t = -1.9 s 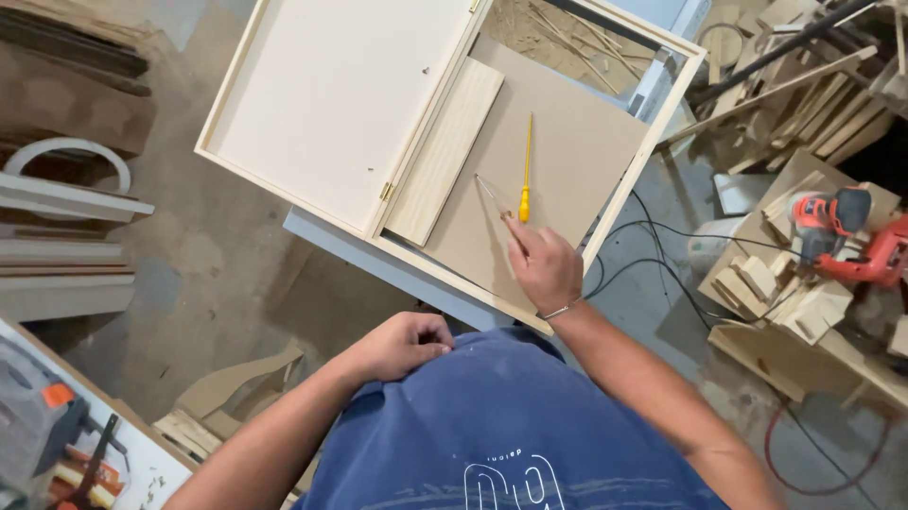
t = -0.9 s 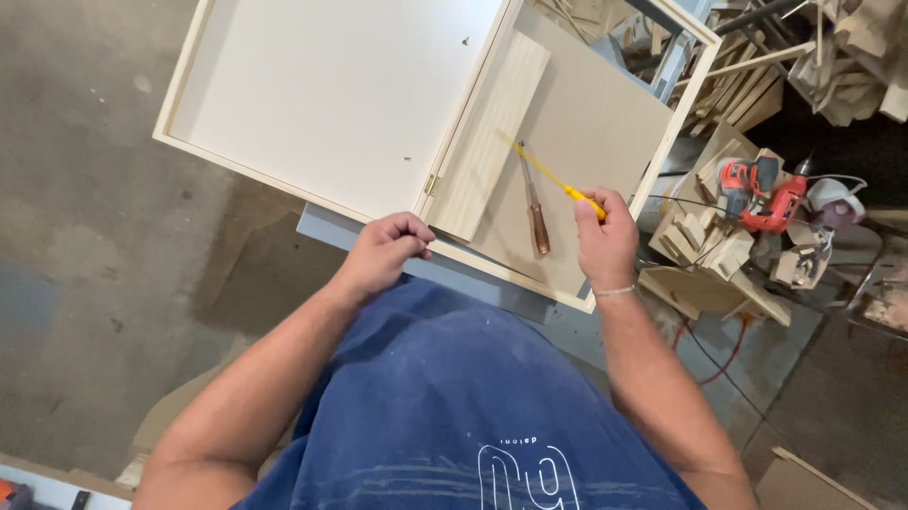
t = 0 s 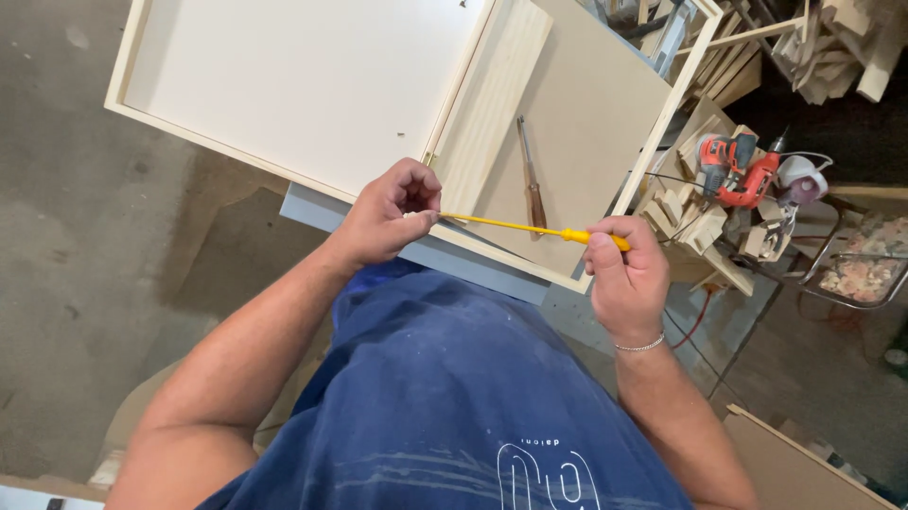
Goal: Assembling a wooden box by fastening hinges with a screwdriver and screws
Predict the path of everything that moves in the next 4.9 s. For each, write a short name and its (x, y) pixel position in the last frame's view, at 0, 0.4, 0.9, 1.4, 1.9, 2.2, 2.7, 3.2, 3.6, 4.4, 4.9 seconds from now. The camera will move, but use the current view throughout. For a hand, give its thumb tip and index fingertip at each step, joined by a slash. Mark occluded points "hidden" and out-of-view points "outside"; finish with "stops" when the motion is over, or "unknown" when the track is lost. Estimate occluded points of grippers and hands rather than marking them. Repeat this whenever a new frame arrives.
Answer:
yellow screwdriver: (542, 231) (542, 235) (539, 219) (512, 161) (478, 147) (471, 146) (473, 146) (471, 147) stops
small metal screw: (437, 214) (439, 215) (441, 213) (439, 157) (432, 157) (431, 157) (435, 157) (436, 156) (435, 156) hidden hidden
left hand: (433, 215)/(435, 187) (433, 218)/(437, 193) (434, 215)/(442, 199) (429, 159)/(442, 154) (424, 156)/(440, 151) (424, 158)/(441, 152) (427, 160)/(442, 152) (428, 158)/(441, 153) (428, 158)/(439, 154) (435, 156)/(434, 156) (436, 158)/(432, 159)
right hand: (601, 230)/(591, 229) (603, 237)/(594, 235) (587, 221)/(581, 215) (549, 166)/(541, 161) (504, 147)/(497, 145) (499, 148)/(493, 144) (499, 146)/(493, 143) (495, 149)/(491, 146) (489, 153)/(485, 146) (490, 165)/(486, 146) (477, 165)/(487, 140)

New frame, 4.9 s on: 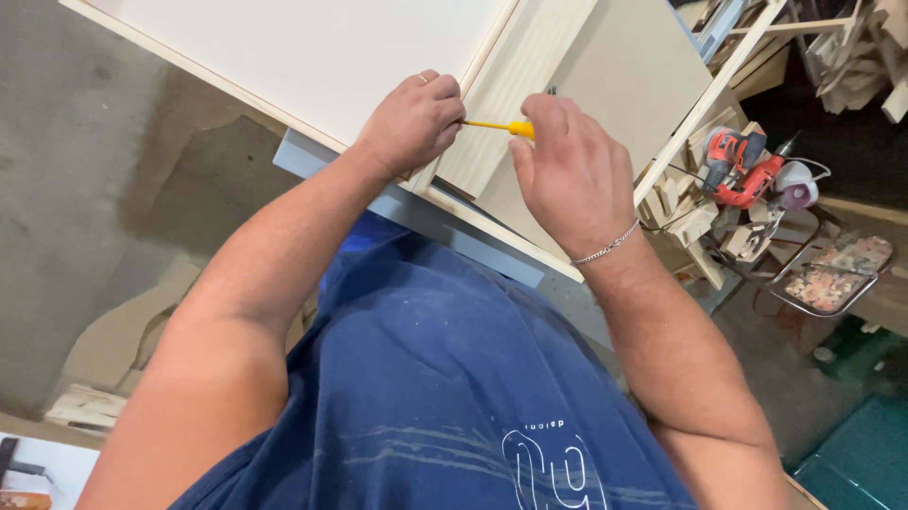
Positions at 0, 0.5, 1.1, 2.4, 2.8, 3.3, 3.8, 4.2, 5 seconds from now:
yellow screwdriver: (508, 127) (515, 126) (509, 135) (505, 138) (510, 133) (488, 132) (470, 139) (515, 135) (506, 133)
left hand: (460, 123)/(454, 123) (459, 124)/(456, 124) (461, 125)/(456, 125) (461, 123)/(456, 128) (459, 123)/(458, 123) (439, 164)/(434, 158) (433, 160)/(436, 155) (438, 164)/(440, 161) (431, 166)/(433, 155)
right hand: (516, 145)/(535, 120) (522, 140)/(551, 122) (516, 151)/(537, 128) (499, 144)/(545, 143) (511, 141)/(558, 132) (517, 135)/(519, 132) (507, 142)/(494, 141) (529, 144)/(521, 120) (523, 139)/(522, 128)

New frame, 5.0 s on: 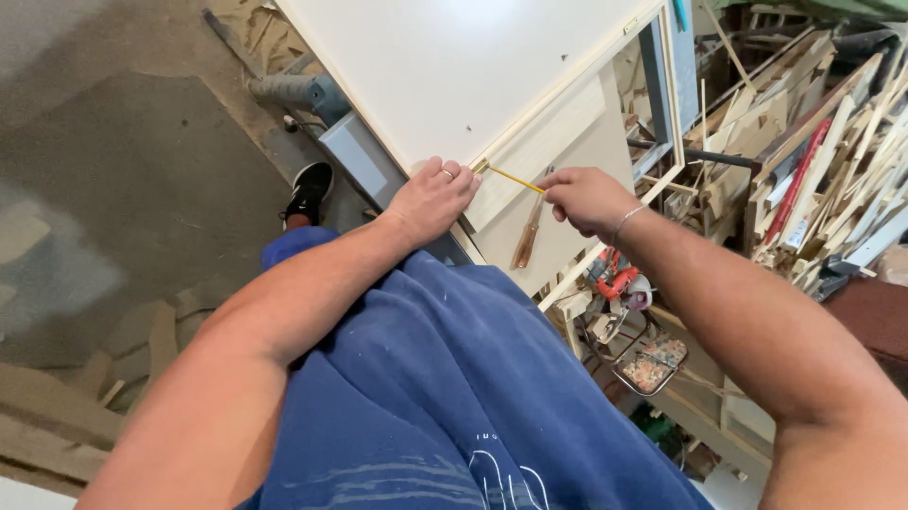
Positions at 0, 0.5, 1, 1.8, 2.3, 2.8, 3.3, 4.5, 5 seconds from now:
right hand: (549, 194)/(543, 185) (544, 207)/(558, 202) (581, 215)/(562, 206) (558, 194)/(555, 197) (557, 198)/(548, 190) (555, 196)/(544, 189) (555, 206)/(545, 200) (552, 202)/(540, 193) (547, 192)/(529, 183)

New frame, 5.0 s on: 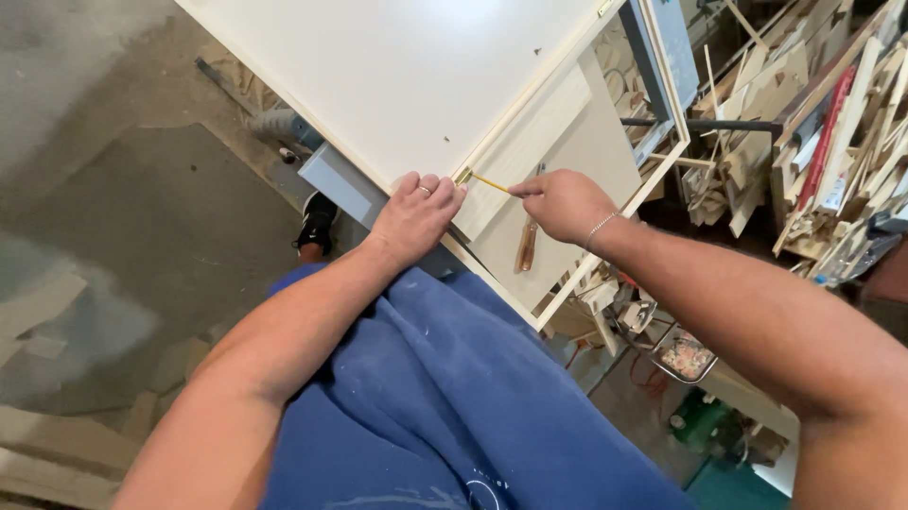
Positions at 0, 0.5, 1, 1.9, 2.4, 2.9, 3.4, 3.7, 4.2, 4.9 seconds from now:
yellow screwdriver: (508, 190) (544, 278) (553, 333) (593, 318) (579, 280) (615, 264) (667, 248) (651, 209) (685, 42) outside
left hand: (453, 208)/(459, 194) (445, 221)/(456, 190) (425, 233)/(417, 223) (548, 345)/(548, 335) (576, 289)/(575, 300) (619, 272)/(613, 276) (674, 244)/(667, 255) (670, 212)/(663, 222) (573, 151)/(559, 142) (567, 116)/(535, 98)
right hand: (532, 200)/(514, 192) (546, 295)/(541, 283) (553, 358)/(549, 352) (590, 337)/(583, 323) (601, 341)/(591, 322) (656, 307)/(644, 295) (677, 272)/(660, 260) (656, 233)/(647, 231) (675, 68)/(666, 81) outside

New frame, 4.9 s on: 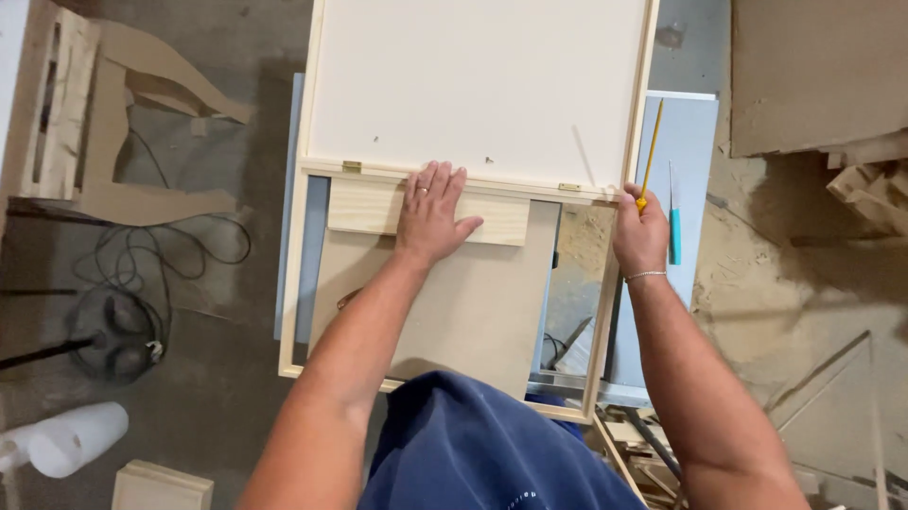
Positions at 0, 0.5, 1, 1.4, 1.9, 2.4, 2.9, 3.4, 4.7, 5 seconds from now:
yellow screwdriver: (648, 164) (615, 177) (617, 168) (606, 167) (600, 172) (597, 183) (602, 176) (611, 179) (594, 181) (598, 181)
wooden box with hinged lid: (463, 180) (412, 178) (411, 178) (405, 178) (403, 179) (403, 179) (403, 180) (420, 185) (401, 180) (401, 180)
left hand: (481, 223)/(461, 174) (474, 221)/(459, 177) (472, 233)/(459, 182) (481, 239)/(471, 181) (512, 195)/(507, 183) (505, 192)/(506, 190) (503, 190)/(502, 192) (502, 185)/(503, 189) (509, 183)/(504, 185) (511, 188)/(508, 189)
right hand: (627, 195)/(626, 184) (590, 202)/(587, 189) (589, 198)/(587, 182) (584, 200)/(583, 184) (580, 204)/(582, 185) (576, 209)/(574, 198) (580, 203)/(578, 193) (583, 207)/(579, 201) (610, 207)/(615, 194) (614, 211)/(625, 195)

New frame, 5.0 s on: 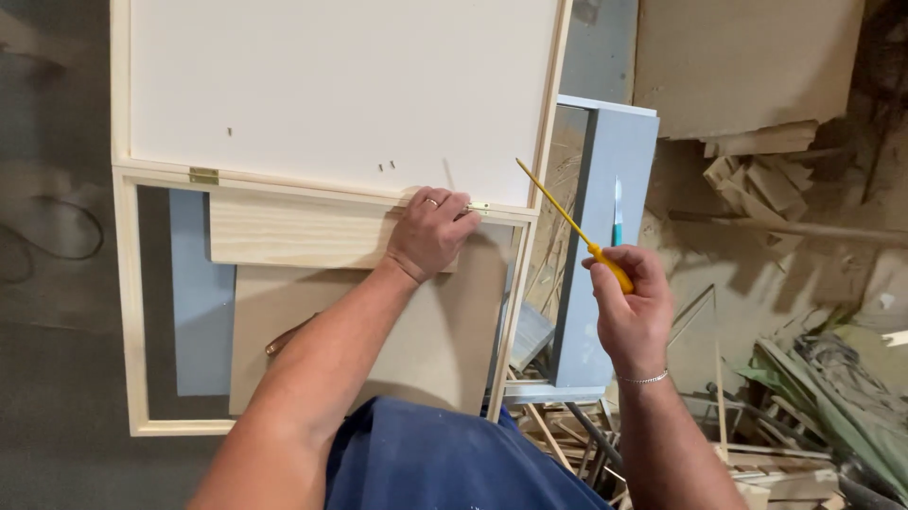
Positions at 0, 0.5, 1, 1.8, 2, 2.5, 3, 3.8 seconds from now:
yellow screwdriver: (579, 231) (539, 239) (531, 232) stops
right hand: (596, 265)/(607, 249) (561, 251)/(561, 240) (551, 238)/(550, 231) (563, 238)/(561, 232) (564, 239)/(562, 232) (562, 241)/(560, 235) (561, 241)/(560, 234) (550, 243)/(557, 229)

